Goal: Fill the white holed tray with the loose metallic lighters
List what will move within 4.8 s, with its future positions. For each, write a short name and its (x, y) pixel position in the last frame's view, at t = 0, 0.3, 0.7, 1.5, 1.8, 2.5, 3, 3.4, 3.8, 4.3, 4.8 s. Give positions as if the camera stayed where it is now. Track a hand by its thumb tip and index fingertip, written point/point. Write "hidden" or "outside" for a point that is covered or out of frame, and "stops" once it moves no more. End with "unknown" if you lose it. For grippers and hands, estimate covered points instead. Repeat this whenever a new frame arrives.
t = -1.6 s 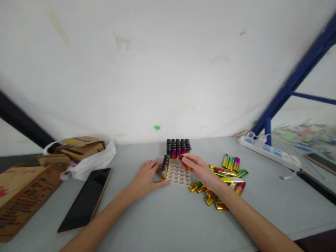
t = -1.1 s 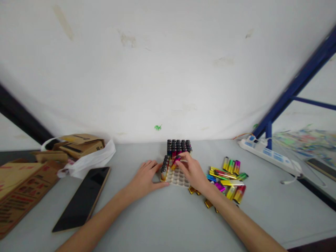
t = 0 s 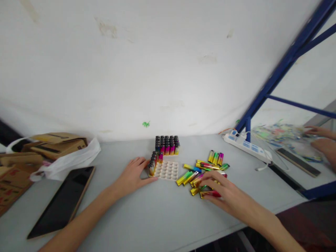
red and gold lighter: (209, 194) (209, 195) (205, 172) (177, 150) (175, 154) (175, 159) (176, 159) (175, 157) (166, 158) (161, 160) (160, 161)
right hand: (206, 194)/(199, 188) (213, 195)/(208, 190) (208, 175)/(201, 175) (174, 146)/(171, 152) (168, 153)/(172, 159) (173, 154)/(176, 163) (173, 153)/(177, 162) (173, 150)/(172, 161) (165, 158)/(166, 157) (161, 162)/(160, 161) (164, 159)/(171, 163)

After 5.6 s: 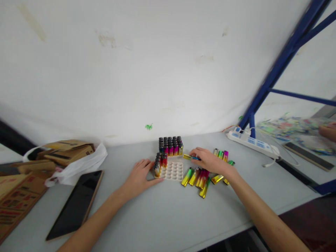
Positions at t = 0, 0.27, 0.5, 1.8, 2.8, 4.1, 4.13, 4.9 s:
blue and gold lighter: (191, 157) (185, 147) (180, 153) (180, 155) (180, 160) (164, 166) stops
right hand: (191, 161)/(190, 160) (186, 148)/(183, 145) (178, 146)/(178, 151) (179, 149)/(176, 162) (175, 155)/(179, 165) (162, 167)/(163, 167) (162, 167)/(163, 167) (208, 146)/(211, 147)

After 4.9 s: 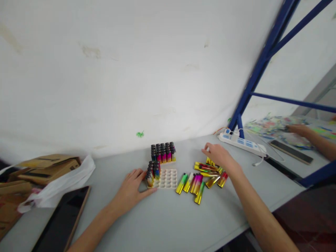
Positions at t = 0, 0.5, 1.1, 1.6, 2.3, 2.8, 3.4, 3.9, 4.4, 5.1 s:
silver and gold lighter: (208, 153) (194, 151) (169, 162) (167, 170) (170, 171) (171, 169) (162, 173) (158, 176) (157, 173) (157, 176)
right hand: (201, 150)/(204, 150) (191, 152)/(190, 152) (168, 161)/(169, 164) (167, 164)/(165, 174) (170, 168)/(173, 175) (170, 164)/(173, 172) (160, 174)/(162, 173) (158, 177)/(159, 175) (154, 181)/(162, 178) (204, 165)/(205, 166)

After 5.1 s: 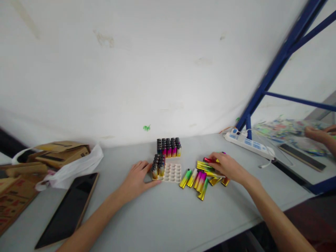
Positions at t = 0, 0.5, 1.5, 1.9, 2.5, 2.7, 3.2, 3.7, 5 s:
red and gold lighter: (212, 160) (184, 147) (179, 161) (179, 161) (180, 159) (174, 164) (166, 172) (160, 173) (160, 173)
right hand: (208, 162)/(210, 163) (183, 144)/(179, 146) (177, 159)/(180, 164) (176, 159)/(180, 165) (177, 156)/(181, 163) (172, 156)/(173, 164) (163, 177)/(165, 177) (166, 172)/(171, 173) unknown

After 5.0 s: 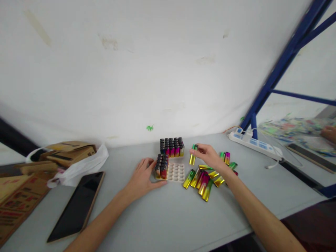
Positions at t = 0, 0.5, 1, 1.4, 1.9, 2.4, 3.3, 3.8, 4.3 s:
red and gold lighter: (163, 172) (161, 175) (161, 175) (161, 175) (161, 177) stops
green and gold lighter: hidden (187, 158) (188, 159) (188, 158) (187, 157) (179, 164) (171, 165) stops
green and gold lighter: (188, 179) (188, 179) (188, 179) (188, 179) (188, 179) (188, 179) (188, 179) (187, 179) (189, 162)
left hand: (165, 181)/(160, 165) (164, 183)/(159, 168) (163, 183)/(159, 168) (163, 184)/(159, 169) (163, 185)/(159, 170) (165, 188)/(159, 172) stops

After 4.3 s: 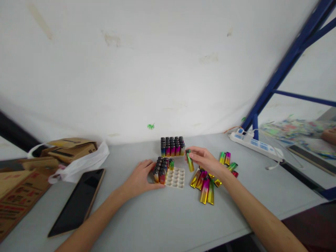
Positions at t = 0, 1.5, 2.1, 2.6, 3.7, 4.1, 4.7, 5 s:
green and gold lighter: (190, 161) (190, 159) (182, 162) (172, 169) stops
green and gold lighter: (212, 167) (212, 167) (212, 167) (212, 167) (208, 164) (198, 153) (188, 156) (187, 157)
right hand: (188, 155)/(185, 155) (187, 157)/(190, 162) (179, 159)/(178, 162) (173, 169)/(173, 167) (205, 169)/(204, 166) (195, 151)/(194, 154) (185, 152)/(182, 158) (184, 152)/(182, 159)

